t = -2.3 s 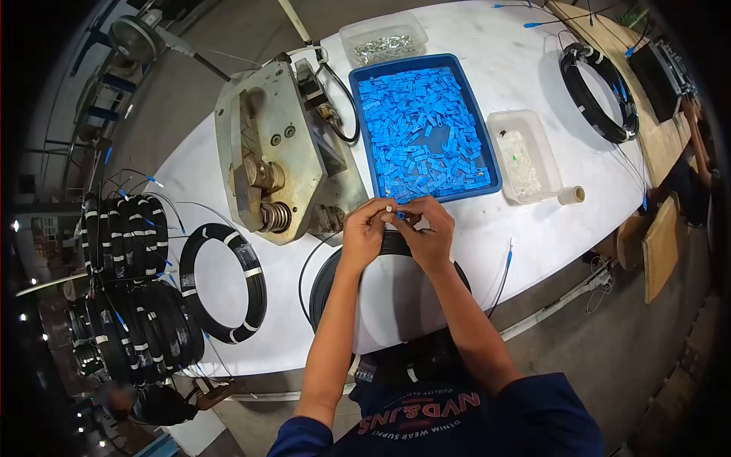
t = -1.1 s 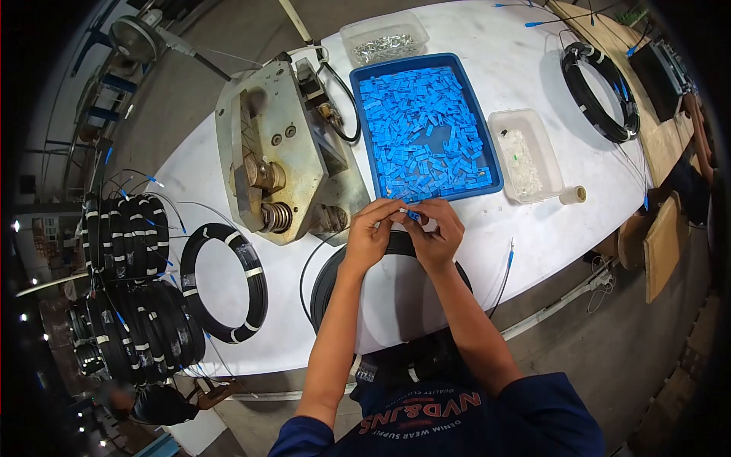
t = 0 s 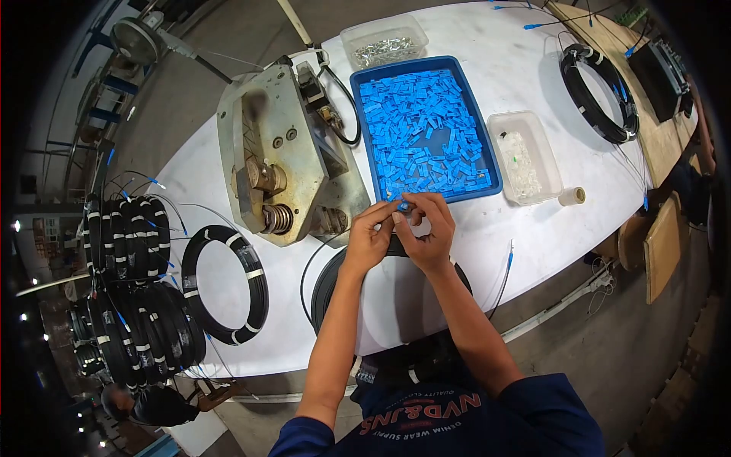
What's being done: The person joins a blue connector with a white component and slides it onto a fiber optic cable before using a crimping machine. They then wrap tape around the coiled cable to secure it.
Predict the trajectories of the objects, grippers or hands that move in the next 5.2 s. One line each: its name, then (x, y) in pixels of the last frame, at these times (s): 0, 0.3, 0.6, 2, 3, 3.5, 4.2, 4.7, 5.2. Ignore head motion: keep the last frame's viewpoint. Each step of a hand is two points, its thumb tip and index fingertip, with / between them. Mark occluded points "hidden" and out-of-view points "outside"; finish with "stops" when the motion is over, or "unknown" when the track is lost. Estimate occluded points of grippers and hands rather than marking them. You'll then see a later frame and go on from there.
black fiber optic cable coil: (392, 308) (392, 309) (392, 308) (387, 322) (383, 341) stops
blue connector housing: (404, 207) (406, 204) (404, 206) (428, 218) (403, 238) (399, 240) (393, 242) stops
left hand: (391, 217)/(399, 206) (400, 218)/(405, 210) (398, 218)/(403, 216) (403, 239)/(404, 226) (386, 261)/(387, 248) (384, 257)/(384, 245) (383, 257)/(382, 246) (381, 255)/(382, 245) (375, 255)/(375, 247)
right hand: (395, 216)/(406, 196) (403, 208)/(408, 198) (402, 209)/(406, 203) (438, 209)/(438, 215) (408, 230)/(407, 234) (404, 234)/(403, 241) (397, 238)/(400, 246) (397, 241)/(389, 233) (390, 245)/(385, 238)

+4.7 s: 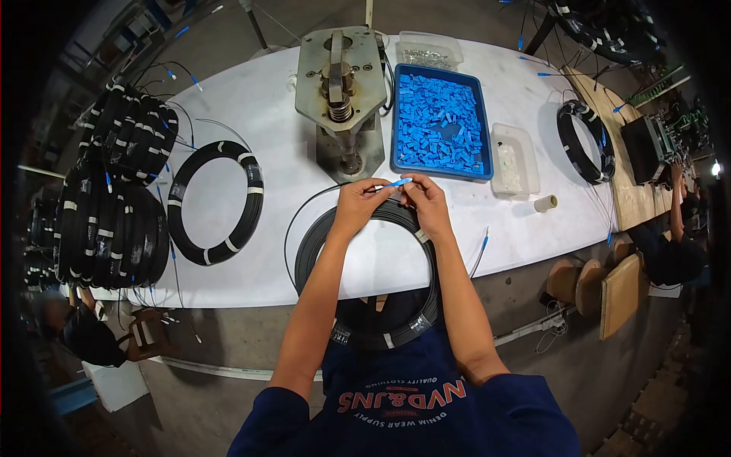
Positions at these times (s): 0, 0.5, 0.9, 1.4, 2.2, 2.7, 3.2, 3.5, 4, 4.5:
black fiber optic cable coil: (367, 275) (365, 273) (367, 273) (367, 273) (371, 276) (399, 267) (454, 251) (472, 234) (489, 212) (482, 212)
blue connector housing: (405, 182) (402, 182) (403, 184) (403, 184) (411, 194) (452, 204) (493, 195) (500, 195) (507, 187) (497, 176)
left hand: (392, 190)/(393, 185) (386, 190)/(387, 185) (387, 190)/(387, 184) (389, 190)/(391, 185) (398, 195)/(395, 191) (443, 202)/(438, 201) (484, 193)/(482, 189) (491, 197)/(502, 186) (496, 191)/(505, 181) (493, 180)/(494, 172)
right hand: (407, 183)/(401, 178) (400, 186)/(396, 181) (399, 187)/(396, 183) (400, 186)/(397, 182) (408, 195)/(414, 191) (451, 206)/(453, 202) (497, 196)/(496, 192) (499, 196)/(501, 192) (512, 193)/(516, 184) (511, 179)/(509, 179)

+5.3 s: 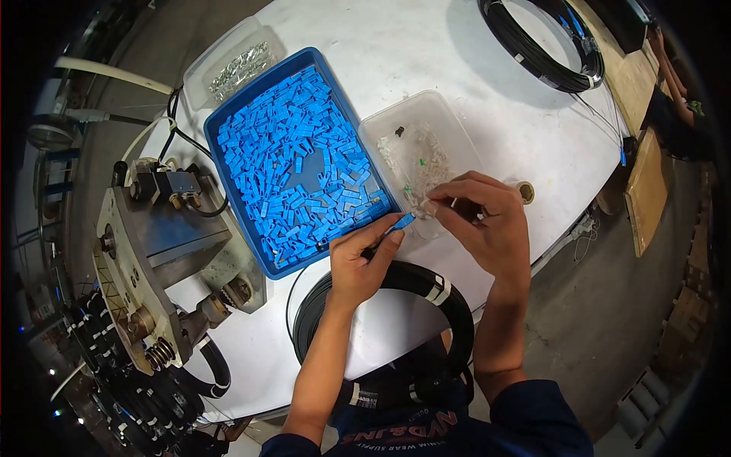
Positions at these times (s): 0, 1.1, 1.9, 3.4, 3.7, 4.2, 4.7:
black fiber optic cable coil: (383, 334) (383, 338) (385, 341) (380, 347) (382, 349) (380, 362) (376, 346)
blue connector housing: (404, 222) (406, 220) (405, 221) (391, 215) (391, 215) (426, 240) (441, 273)
small white connector cap: (426, 205) (418, 212) (418, 215) (396, 213) (394, 214) hidden hidden
left hand: (397, 235)/(395, 218) (396, 233)/(399, 215) (400, 234)/(403, 214) (386, 227)/(394, 210) (385, 226)/(391, 208) (392, 262)/(380, 233) (326, 335)/(286, 314)
right hand: (433, 209)/(434, 196) (429, 217)/(429, 203) (429, 218)/(428, 207) (394, 225)/(402, 203) (393, 227)/(399, 209) (424, 254)/(427, 225) (446, 278)/(437, 266)

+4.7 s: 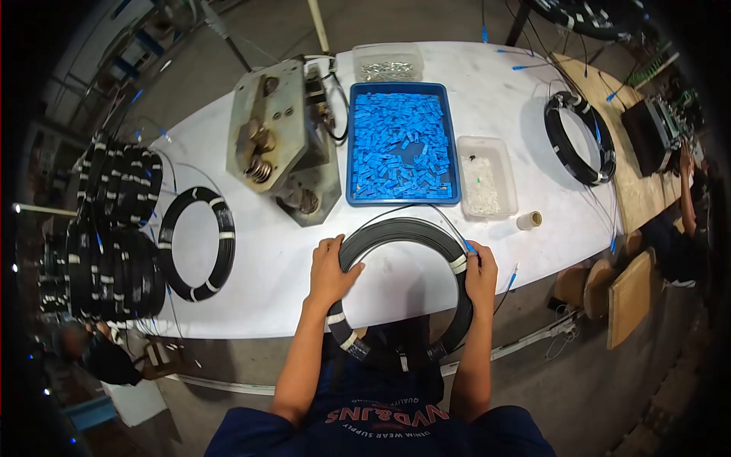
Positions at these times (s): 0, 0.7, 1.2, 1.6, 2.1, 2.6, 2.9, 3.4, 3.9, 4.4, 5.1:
black fiber optic cable coil: (400, 291) (354, 302) (331, 306) (311, 320) (307, 321) (306, 322) (311, 320) (312, 323) (309, 315) (312, 305) (308, 306)
blue connector housing: (471, 249) (430, 266) (391, 259) (328, 253) (318, 248) (327, 261) (325, 238) (314, 224) (269, 221) (237, 215) hidden
left hand: (361, 268)/(339, 236) (311, 273)/(306, 245) (288, 277)/(280, 256) (268, 315)/(248, 304) (269, 313)/(238, 297) (269, 259)/(276, 255) (265, 258)/(271, 255) (260, 259)/(267, 261) (239, 278)/(250, 279) (254, 251)/(232, 239) (277, 244)/(280, 240)
right hand: (473, 253)/(469, 244) (414, 260)/(427, 268) (367, 272)/(389, 258) (319, 272)/(327, 252) (301, 253)/(314, 249) (313, 265)/(319, 259) (340, 268)/(360, 247) (345, 284)/(368, 266) (327, 264)/(345, 228) (312, 245)/(332, 221) (293, 246)/(289, 229)

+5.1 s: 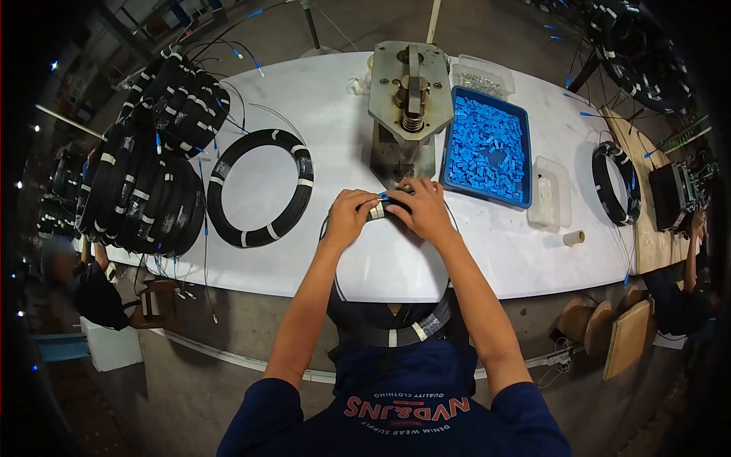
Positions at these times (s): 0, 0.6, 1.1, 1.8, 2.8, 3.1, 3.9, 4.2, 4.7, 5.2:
left hand: (375, 202)/(377, 199) (384, 191)/(383, 191) (393, 176)/(390, 180) stops
right hand: (394, 207)/(395, 190) (410, 200)/(410, 194) (419, 185)/(424, 183) (425, 180)/(429, 179) stops

